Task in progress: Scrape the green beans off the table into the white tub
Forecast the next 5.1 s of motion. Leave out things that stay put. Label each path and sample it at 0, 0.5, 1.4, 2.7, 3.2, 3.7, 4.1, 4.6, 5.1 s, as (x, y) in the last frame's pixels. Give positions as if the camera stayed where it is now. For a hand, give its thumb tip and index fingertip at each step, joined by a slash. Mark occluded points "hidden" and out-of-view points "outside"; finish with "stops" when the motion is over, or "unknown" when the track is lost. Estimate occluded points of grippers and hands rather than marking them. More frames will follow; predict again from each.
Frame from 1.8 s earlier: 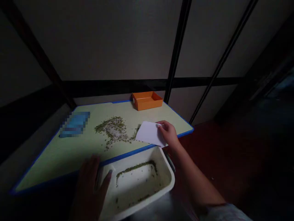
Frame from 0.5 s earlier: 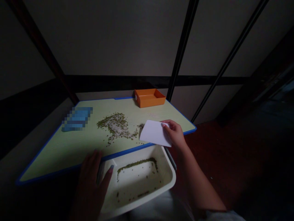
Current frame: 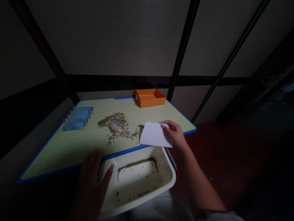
white plastic scraper: (155, 134) (155, 134) (153, 134) (151, 135) (151, 135) (151, 136) (149, 134) stops
right hand: (161, 126)/(160, 125) (161, 125)/(160, 125) (160, 125)/(158, 125) (157, 126)/(156, 126) (157, 126)/(156, 126) (158, 127)/(157, 126) (156, 126)/(155, 125) stops

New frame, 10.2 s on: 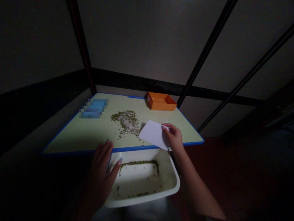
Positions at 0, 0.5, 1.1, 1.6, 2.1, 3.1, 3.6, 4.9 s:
white plastic scraper: (153, 134) (152, 132) (151, 131) (151, 131) (148, 131) (142, 132) (141, 134) (142, 135)
right hand: (162, 127)/(161, 126) (161, 126)/(160, 125) (160, 124)/(158, 123) (159, 125)/(158, 124) (156, 124)/(155, 122) (149, 123)/(147, 123) stops

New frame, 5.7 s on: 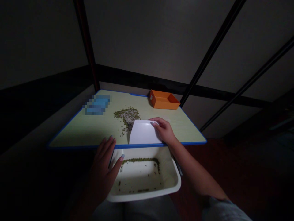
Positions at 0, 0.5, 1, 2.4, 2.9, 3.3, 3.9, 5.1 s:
white plastic scraper: (145, 132) (175, 115) (170, 121) (161, 120) (162, 123) (165, 122) (166, 121) (164, 123)
right hand: (152, 123)/(150, 122) (184, 112)/(184, 116) (180, 117)/(180, 121) (168, 116)/(170, 118) (168, 117)/(169, 120) (173, 116)/(173, 118) (175, 115)/(175, 118) (171, 117)/(172, 120)

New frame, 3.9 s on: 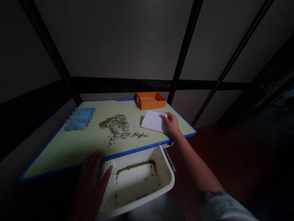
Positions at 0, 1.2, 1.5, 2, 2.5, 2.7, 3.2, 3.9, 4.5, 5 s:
white plastic scraper: (154, 122) (152, 124) (155, 122) (152, 125) (153, 124) (151, 127) (151, 127) (152, 125) stops
right hand: (161, 114)/(162, 117) (158, 117)/(160, 120) (161, 115)/(163, 117) (157, 118)/(159, 120) (158, 117)/(160, 119) (156, 119)/(158, 121) (157, 119)/(159, 121) (159, 118)/(160, 120) stops

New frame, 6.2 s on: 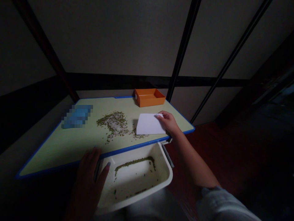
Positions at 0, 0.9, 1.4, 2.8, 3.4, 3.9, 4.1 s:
white plastic scraper: (150, 124) (151, 126) (150, 127) (152, 126) (148, 127) (141, 129) (142, 132)
right hand: (156, 115)/(158, 118) (155, 117)/(157, 119) (154, 117)/(157, 119) (155, 117)/(158, 119) (153, 118)/(155, 120) (146, 120)/(149, 122) (146, 122)/(149, 123)

